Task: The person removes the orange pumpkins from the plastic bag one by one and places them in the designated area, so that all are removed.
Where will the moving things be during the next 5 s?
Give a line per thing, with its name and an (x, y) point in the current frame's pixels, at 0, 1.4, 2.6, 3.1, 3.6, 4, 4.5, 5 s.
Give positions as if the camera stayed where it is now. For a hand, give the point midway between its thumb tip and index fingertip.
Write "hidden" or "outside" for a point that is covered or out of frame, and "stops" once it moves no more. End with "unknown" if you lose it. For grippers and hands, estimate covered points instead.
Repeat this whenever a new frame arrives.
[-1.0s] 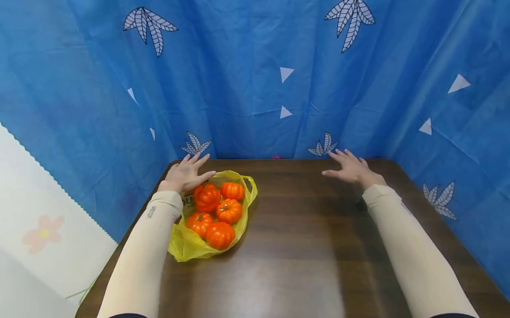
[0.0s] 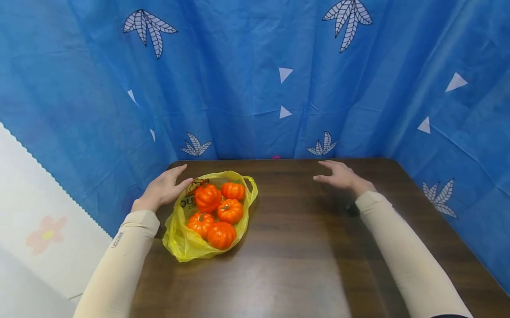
small orange pumpkin: (222, 235) (222, 235) (222, 235) (223, 235) (231, 235) stops
left hand: (187, 173) (172, 198) (177, 211) (182, 209) (191, 208) (189, 209) stops
right hand: (318, 170) (291, 181) (263, 193) (255, 200) (243, 208) (240, 214) (237, 225) (238, 232)

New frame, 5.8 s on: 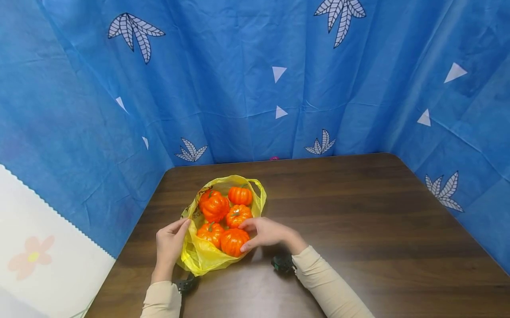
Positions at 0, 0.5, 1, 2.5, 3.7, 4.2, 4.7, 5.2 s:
small orange pumpkin: (234, 242) (234, 243) (234, 243) (244, 219) (272, 197) (278, 192) (286, 187) (290, 185)
right hand: (238, 243) (237, 242) (236, 241) (250, 217) (276, 196) (282, 191) (290, 184) (294, 184)

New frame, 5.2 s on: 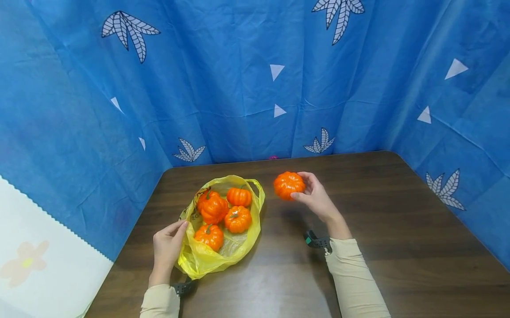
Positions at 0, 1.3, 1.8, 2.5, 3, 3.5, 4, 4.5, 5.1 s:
small orange pumpkin: (289, 185) (297, 183) (300, 183) (303, 183) (305, 184) stops
right hand: (293, 184) (303, 179) (304, 176) (305, 175) (306, 176) stops

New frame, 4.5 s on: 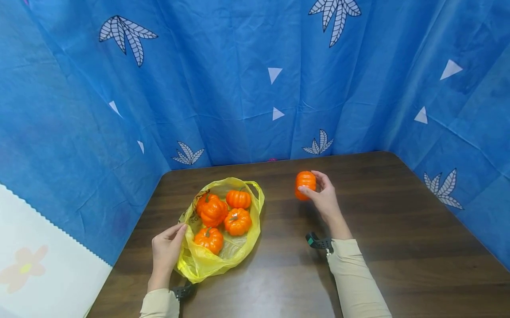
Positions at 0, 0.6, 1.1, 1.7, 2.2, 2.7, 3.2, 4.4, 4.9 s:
small orange pumpkin: (306, 185) (306, 186) (307, 185) (305, 188) (304, 189) (303, 193) (301, 195) stops
right hand: (307, 179) (306, 181) (305, 181) (307, 185) (305, 188) (303, 192) (301, 194) (300, 197) (301, 192)

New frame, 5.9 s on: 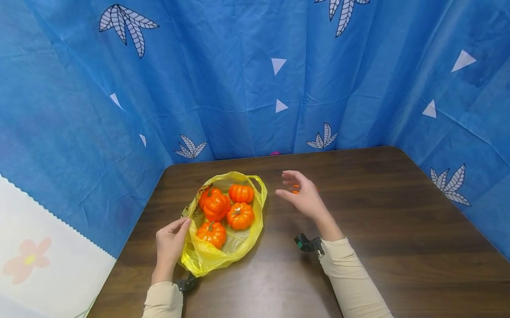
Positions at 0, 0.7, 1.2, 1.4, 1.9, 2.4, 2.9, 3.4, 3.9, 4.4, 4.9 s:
right hand: (279, 183) (259, 196) (250, 205) (249, 208) (246, 211) (244, 214) (244, 218) stops

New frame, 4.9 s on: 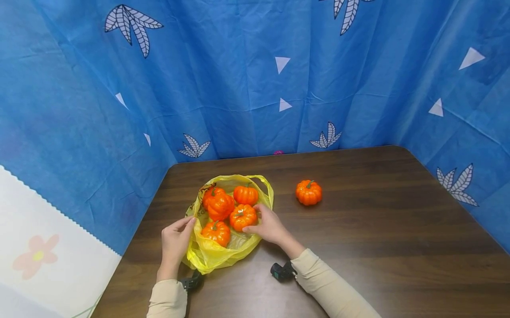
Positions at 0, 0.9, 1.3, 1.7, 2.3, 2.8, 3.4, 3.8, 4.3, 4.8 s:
small orange pumpkin: (244, 218) (245, 220) (246, 220) (248, 222) (252, 224) (258, 220) (262, 215) (264, 214) (268, 211) (269, 210)
right hand: (247, 221) (248, 223) (250, 223) (252, 223) (253, 224) (259, 218) (261, 213) (263, 212) (266, 210) (267, 209)

